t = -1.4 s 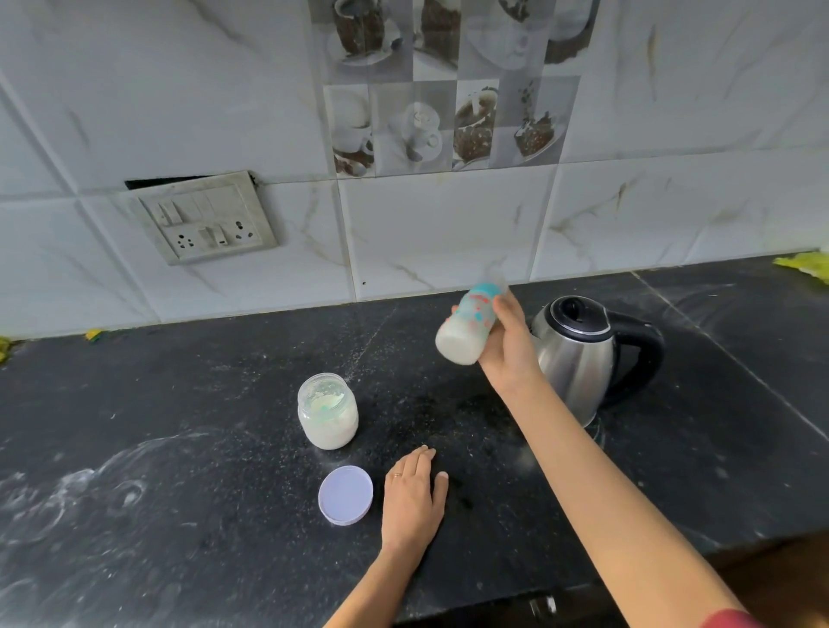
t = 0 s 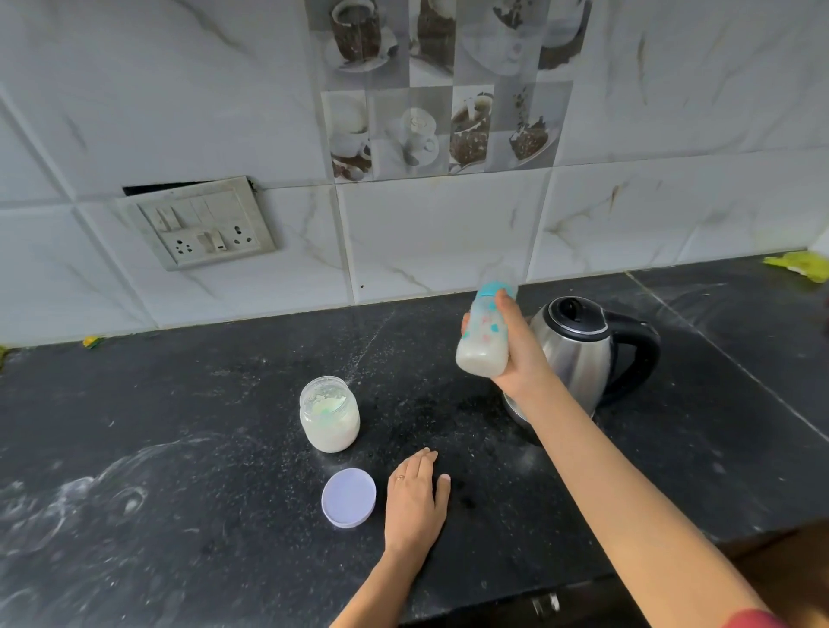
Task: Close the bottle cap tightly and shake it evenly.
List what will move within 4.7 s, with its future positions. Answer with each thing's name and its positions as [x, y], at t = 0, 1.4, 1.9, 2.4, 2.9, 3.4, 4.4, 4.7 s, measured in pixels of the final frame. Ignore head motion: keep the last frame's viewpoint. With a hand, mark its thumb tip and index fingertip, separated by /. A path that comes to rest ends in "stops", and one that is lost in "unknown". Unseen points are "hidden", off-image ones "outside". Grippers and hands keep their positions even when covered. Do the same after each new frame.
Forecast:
baby bottle with teal collar: [486, 329] [470, 328] [480, 329] [487, 308] [482, 314] [493, 308] [501, 325] [509, 319]
right hand: [494, 286]/[483, 289] [484, 293]/[484, 274] [496, 294]/[496, 272] [507, 280]/[510, 265] [499, 288]/[505, 272] [510, 281]/[517, 260] [523, 289]/[522, 272] [531, 281]/[532, 269]

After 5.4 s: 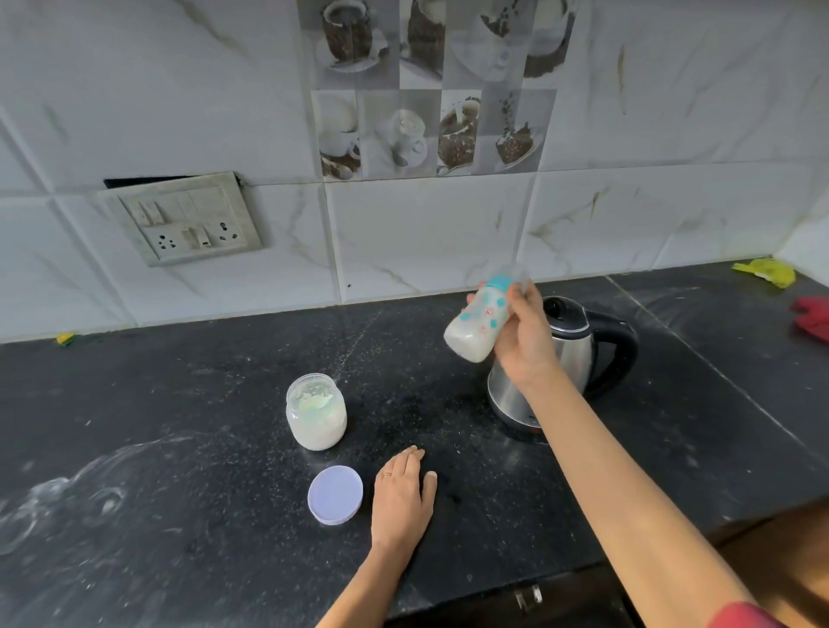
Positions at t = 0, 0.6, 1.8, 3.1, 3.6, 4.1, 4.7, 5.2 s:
baby bottle with teal collar: [483, 317] [485, 325] [478, 343] [474, 336] [456, 340] [454, 350] [448, 362] [457, 290]
right hand: [500, 286]/[502, 276] [504, 289]/[493, 286] [479, 299]/[465, 305] [470, 305]/[467, 308] [456, 311]/[450, 310] [454, 325]/[451, 323] [443, 337]/[440, 326] [442, 292]/[474, 219]

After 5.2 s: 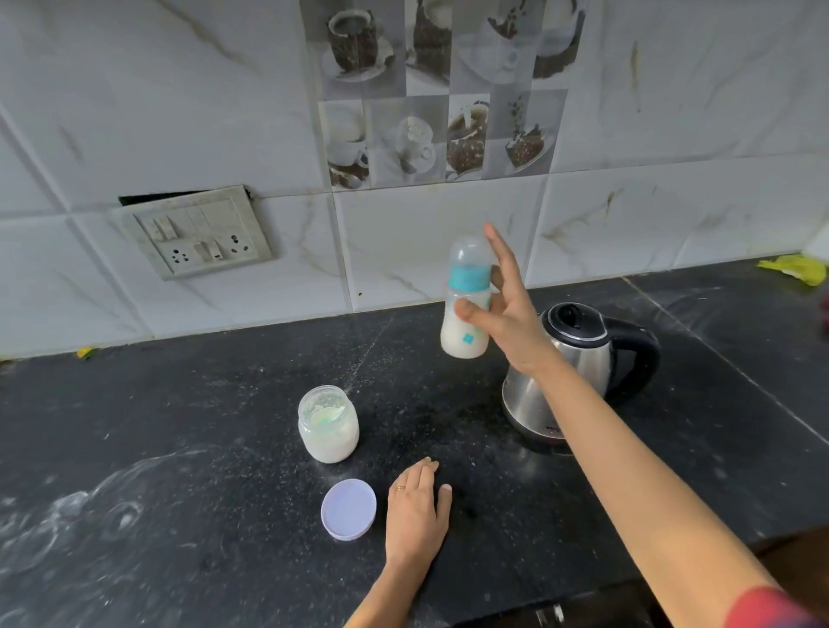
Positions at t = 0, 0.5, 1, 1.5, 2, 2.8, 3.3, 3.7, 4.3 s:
baby bottle with teal collar: [468, 302] [449, 336] [449, 333] [436, 357] [451, 343] [463, 342] [462, 345] [472, 331] [462, 342]
right hand: [452, 304]/[484, 228] [462, 318]/[458, 323] [439, 336]/[466, 274] [448, 328]/[455, 314] [463, 316]/[467, 298] [471, 319]/[480, 293] [468, 326]/[478, 293] [480, 314]/[495, 288] [469, 323]/[482, 294]

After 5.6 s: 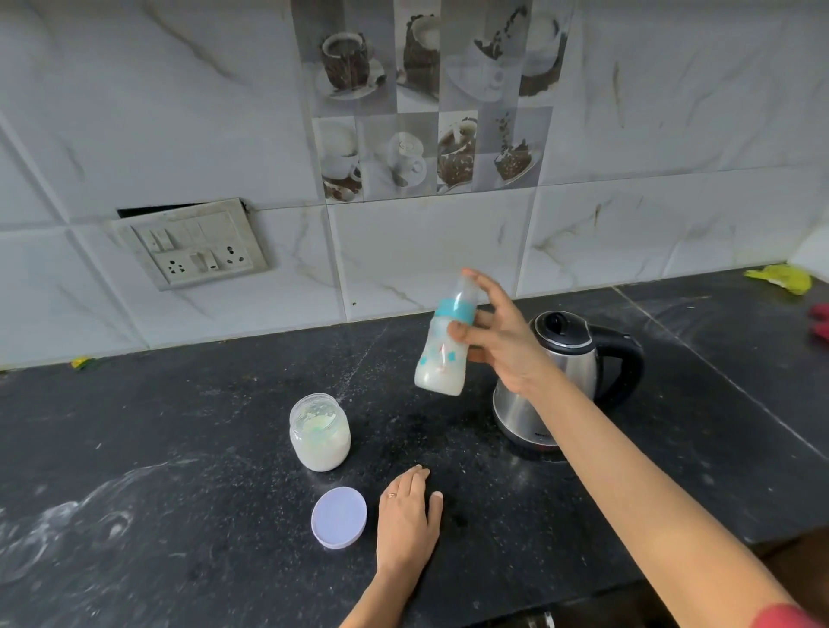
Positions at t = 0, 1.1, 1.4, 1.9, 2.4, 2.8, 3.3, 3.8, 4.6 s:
baby bottle with teal collar: [448, 338] [442, 341] [448, 326] [454, 329] [443, 338] [452, 333] [453, 331] [459, 356] [451, 409]
left hand: [435, 494]/[429, 478] [434, 494]/[429, 477] [434, 494]/[429, 477] [434, 493]/[429, 477] [435, 493]/[429, 474] [435, 494]/[430, 476] [436, 491]/[428, 470] [435, 491]/[426, 469] [417, 519]/[400, 497]
right hand: [446, 331]/[462, 276] [431, 327]/[457, 284] [437, 312]/[469, 274] [447, 315]/[475, 282] [439, 319]/[460, 285] [465, 307]/[476, 291] [461, 319]/[448, 326] [458, 357]/[478, 297] [443, 420]/[450, 373]

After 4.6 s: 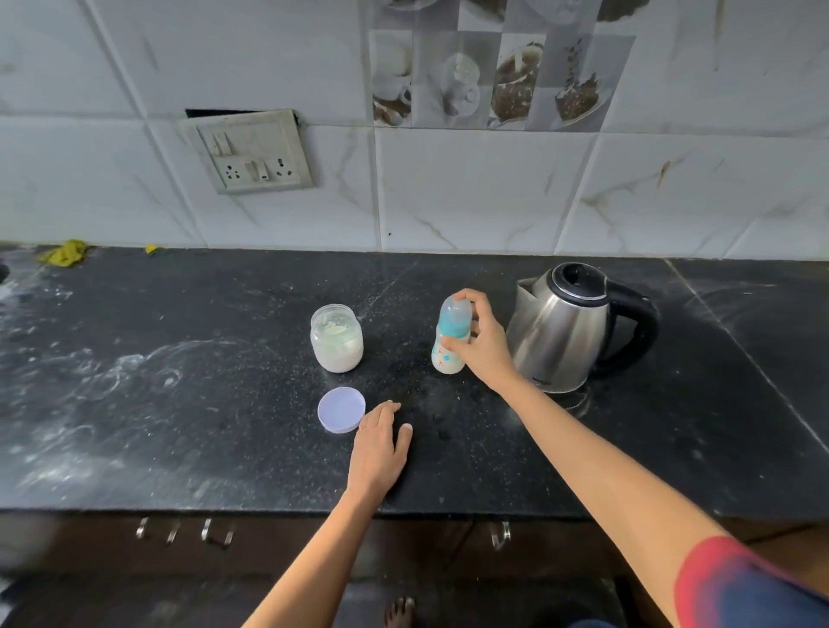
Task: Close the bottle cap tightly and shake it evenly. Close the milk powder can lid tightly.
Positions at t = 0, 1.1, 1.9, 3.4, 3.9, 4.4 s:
round lavender jar lid: [341, 409] [346, 406] [377, 371] [333, 320] stops
left hand: [405, 424]/[396, 404] [343, 404]/[336, 383] [317, 366]/[288, 340] [342, 348]/[319, 314] stops
right hand: [443, 344]/[455, 300] [395, 406]/[398, 370] [362, 395]/[378, 336] [329, 334]/[317, 302] [335, 336]/[306, 310] [344, 334]/[307, 324]

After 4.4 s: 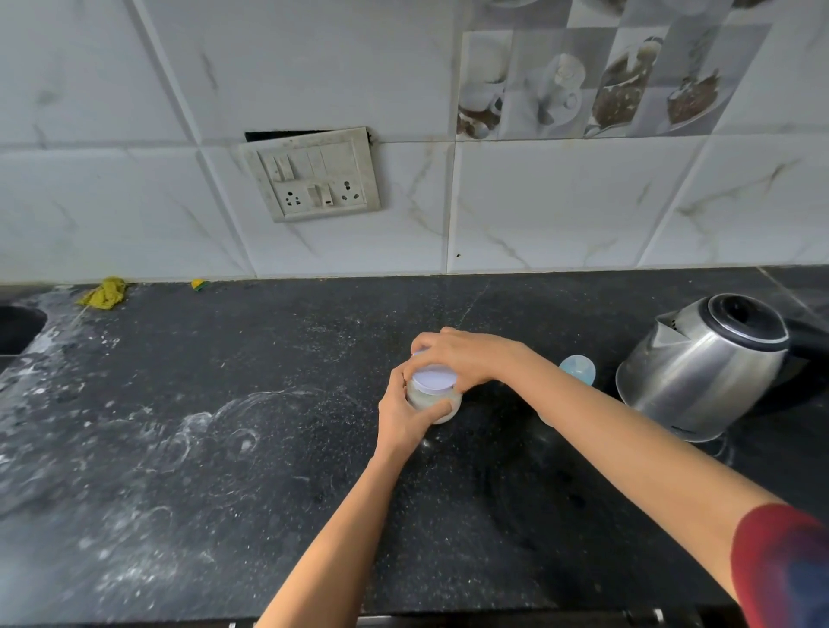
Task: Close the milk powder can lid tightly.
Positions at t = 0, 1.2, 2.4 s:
right hand: [452, 386]/[408, 376] [439, 391]/[413, 354] [480, 405]/[498, 389]

